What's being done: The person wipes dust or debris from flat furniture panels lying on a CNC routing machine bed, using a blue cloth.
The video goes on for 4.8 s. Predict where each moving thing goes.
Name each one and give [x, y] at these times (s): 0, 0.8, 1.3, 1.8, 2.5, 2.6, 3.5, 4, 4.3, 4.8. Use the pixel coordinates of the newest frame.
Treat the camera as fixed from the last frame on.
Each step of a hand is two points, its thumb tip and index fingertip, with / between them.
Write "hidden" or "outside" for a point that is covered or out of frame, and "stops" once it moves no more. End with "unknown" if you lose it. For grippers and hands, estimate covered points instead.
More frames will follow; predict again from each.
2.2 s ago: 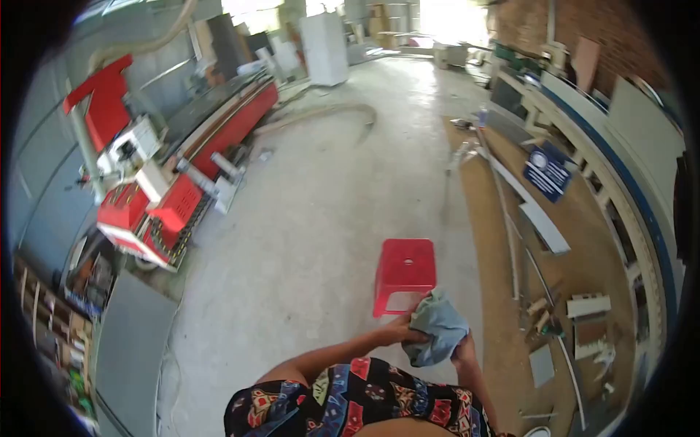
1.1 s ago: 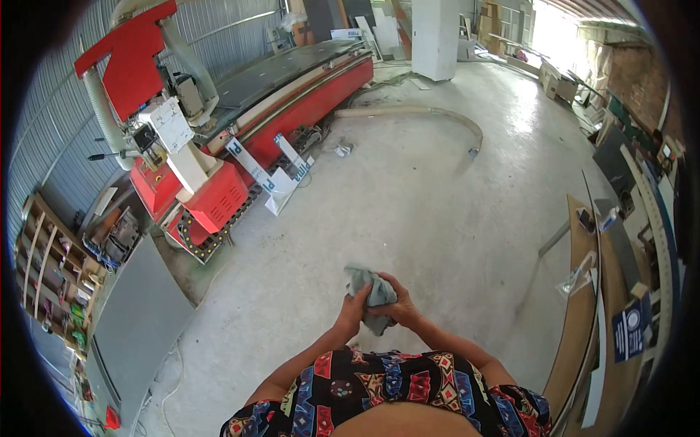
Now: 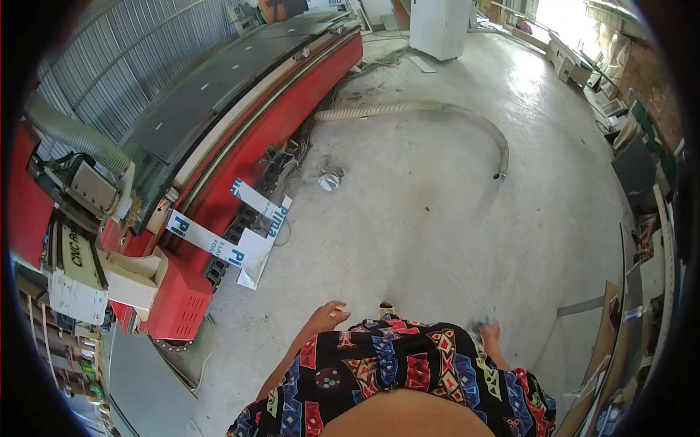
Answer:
light blue cloth: [481, 322] [412, 192] [368, 126] [301, 101] [210, 108] [206, 108] [199, 113] [205, 117] [206, 115] [210, 114]
dark gray furniture panel: [188, 106] [188, 106] [188, 106] [188, 106] [188, 106] [169, 120] stops
left hand: [348, 314]/[344, 307] [267, 180]/[265, 184] [223, 124]/[219, 132] [197, 135]/[193, 144] [170, 162]/[170, 165] [170, 162]/[171, 164] [162, 175]/[164, 176] [168, 168]/[174, 172] [184, 142]/[188, 144] [187, 146]/[190, 149]
right hand: [477, 328]/[485, 320] [426, 213]/[435, 208] [369, 127]/[375, 125] [301, 99]/[302, 96] [210, 104]/[209, 106] [206, 103]/[204, 107] [199, 109]/[197, 113] [205, 113]/[202, 117] [206, 111]/[204, 115] [211, 110]/[206, 117]

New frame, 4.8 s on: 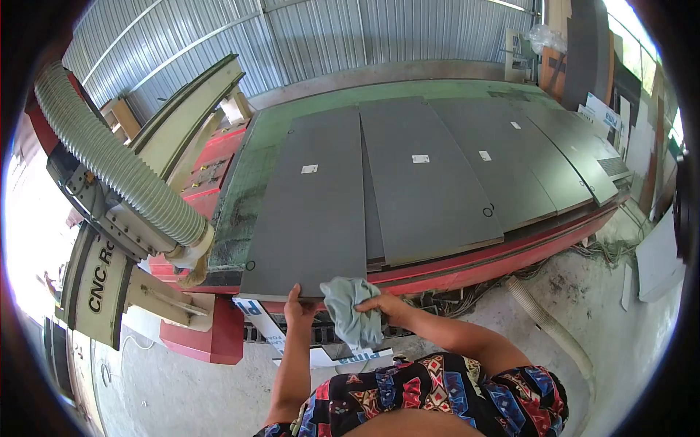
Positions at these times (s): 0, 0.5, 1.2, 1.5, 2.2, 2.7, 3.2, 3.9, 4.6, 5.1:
light blue cloth: [352, 310] [373, 308] [274, 371] [281, 305] [336, 151] [241, 273] [252, 325] [319, 150] [312, 232] [279, 372]
dark gray furniture panel: [312, 199] [299, 241] [293, 259] [290, 256] [289, 256] [288, 254] [289, 250] [294, 252] [301, 268] [293, 266]
left hand: [296, 287]/[302, 285] [280, 347]/[285, 341] [265, 384]/[273, 369] [258, 377]/[264, 366] [261, 384]/[265, 373] [261, 389]/[264, 375] [255, 391]/[263, 376] [259, 385]/[266, 375] [257, 382]/[262, 372] [252, 391]/[258, 372]
right hand: [358, 308]/[348, 297] [379, 306]/[365, 284] [309, 388]/[277, 384] [310, 313]/[281, 305] [326, 164]/[331, 139] [250, 291]/[228, 272] [273, 326]/[248, 337] [319, 154]/[314, 139] [323, 249]/[305, 226] [308, 386]/[275, 379]

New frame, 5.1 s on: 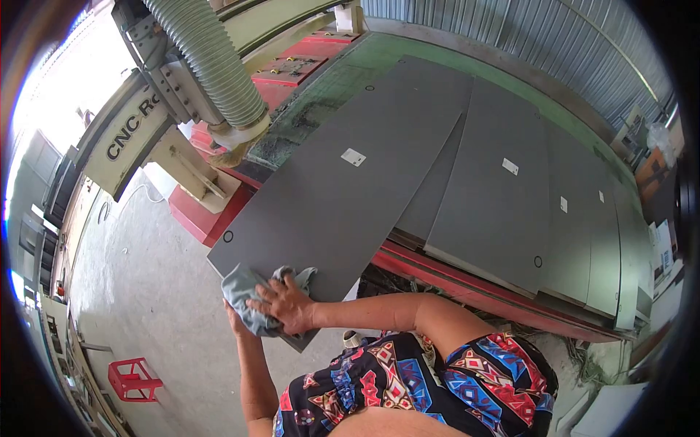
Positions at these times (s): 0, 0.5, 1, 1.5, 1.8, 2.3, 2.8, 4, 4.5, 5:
light blue cloth: [258, 297] [298, 191] [410, 111] [423, 96] [356, 105] [263, 221] [357, 245] [382, 239] [371, 242] [358, 231]
dark gray furniture panel: [334, 197] [346, 194] [335, 193] [336, 196] [336, 200] [337, 194] [334, 191] [337, 186] [338, 173] [341, 155]
left hand: [223, 298]/[239, 283] [230, 296]/[240, 286] [232, 297]/[241, 288] [233, 298]/[243, 289] [233, 300]/[242, 290] [228, 300]/[243, 289] [219, 270]/[234, 267] [202, 266]/[208, 261] [172, 266]/[176, 267] [133, 259]/[136, 258]
right hand: [278, 325]/[251, 302] [311, 205]/[291, 186] [412, 121]/[412, 98] [415, 102]/[421, 83] [354, 117]/[350, 94] [283, 240]/[253, 222] [385, 262]/[364, 235] [393, 241]/[381, 239] [386, 240]/[373, 241] [369, 239]/[356, 240]

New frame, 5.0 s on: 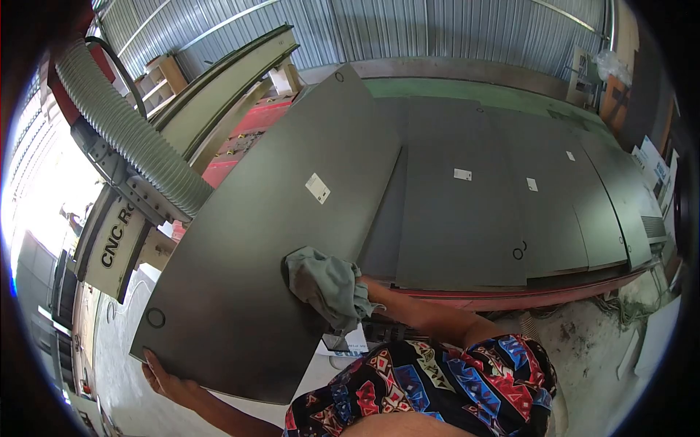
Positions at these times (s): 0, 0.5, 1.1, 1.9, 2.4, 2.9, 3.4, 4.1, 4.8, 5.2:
light blue cloth: [328, 287] [362, 231] [381, 248] [417, 297] [403, 305] [394, 245] [339, 252] [232, 350] [345, 182] [406, 147]
dark gray furniture panel: [287, 229] [280, 249] [305, 271] [288, 307] [304, 298] [304, 297] [301, 304] [324, 280] [335, 270] [341, 261]
left hand: [146, 350]/[148, 350] [148, 375]/[145, 366] [184, 415]/[179, 395] [190, 431]/[167, 394] [218, 384]/[226, 371] [230, 384]/[234, 374] [232, 379]/[236, 368] [235, 384]/[238, 371] [243, 386]/[233, 369] [243, 384]/[232, 368]
right hand: [339, 291]/[330, 295] [392, 222]/[369, 218] [382, 235]/[371, 215] [416, 275]/[404, 266] [409, 286]/[398, 280] [408, 240]/[404, 213] [334, 266]/[333, 233] [244, 359]/[224, 351] [346, 189]/[340, 170] [404, 154]/[406, 136]

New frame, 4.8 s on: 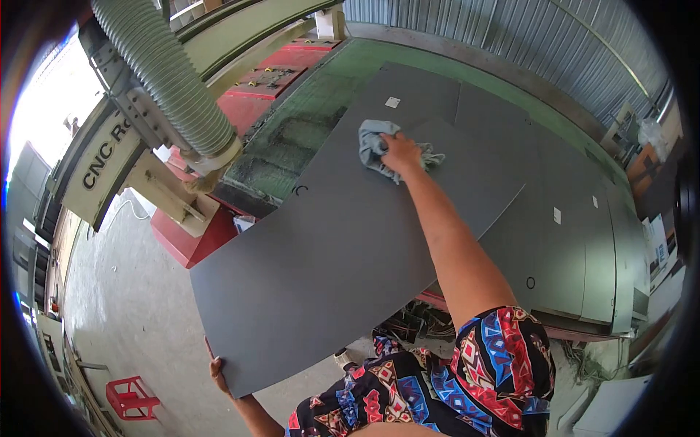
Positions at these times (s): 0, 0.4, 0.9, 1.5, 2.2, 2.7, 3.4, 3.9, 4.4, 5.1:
light blue cloth: [387, 150] [460, 134] [469, 175] [292, 281] [312, 336] [473, 195] [467, 138] [360, 152] [227, 264] [300, 309]
dark gray furniture panel: [350, 246] [357, 236] [349, 248] [359, 251] [366, 246] [356, 246] [357, 245] [341, 259] [317, 270] [345, 262]
left hand: [217, 361]/[208, 336] [219, 359]/[207, 335] [221, 361]/[218, 340] [217, 358]/[223, 341] [217, 358]/[225, 345] [216, 363]/[223, 349] [224, 363]/[222, 344] [215, 362]/[220, 349] [208, 360]/[226, 343] [213, 360]/[229, 345]
right hand: [386, 157]/[385, 134] [457, 141]/[463, 122] [464, 187]/[472, 162] [297, 301]/[281, 270] [334, 357]/[305, 342] [471, 213]/[477, 182] [456, 147]/[468, 122] [354, 164]/[356, 138] [230, 286]/[210, 265] [325, 328]/[294, 314]

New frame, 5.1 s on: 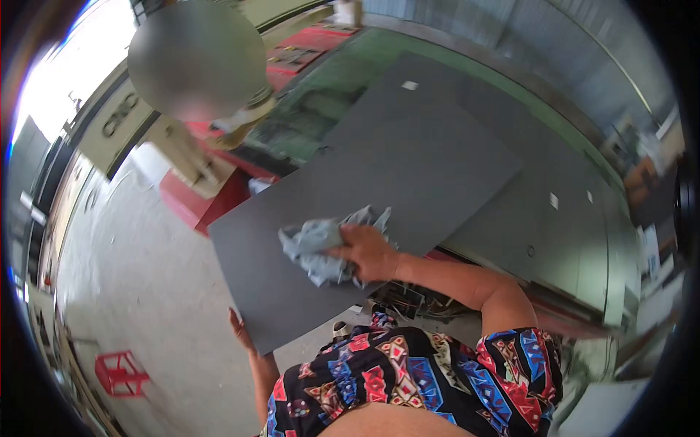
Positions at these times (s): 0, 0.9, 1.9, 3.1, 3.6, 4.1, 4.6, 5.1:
light blue cloth: [328, 249] [515, 193] stops
dark gray furniture panel: [370, 210] [383, 200] [392, 182] [393, 127] [356, 132] [354, 148] [378, 142] [396, 129]
left hand: [228, 310]/[246, 293] [228, 302]/[239, 294] [124, 288]/[150, 243] [184, 222]/[180, 211] [198, 199]/[204, 198] [221, 219]/[230, 216] [259, 207]/[266, 204] [288, 190]/[295, 188]
right hand: [351, 269]/[323, 251] [512, 201]/[528, 187] [395, 243]/[415, 210] [350, 96]/[366, 55] [358, 262]/[363, 273] [362, 265]/[358, 266] [389, 242]/[385, 242] [403, 253]/[398, 256]

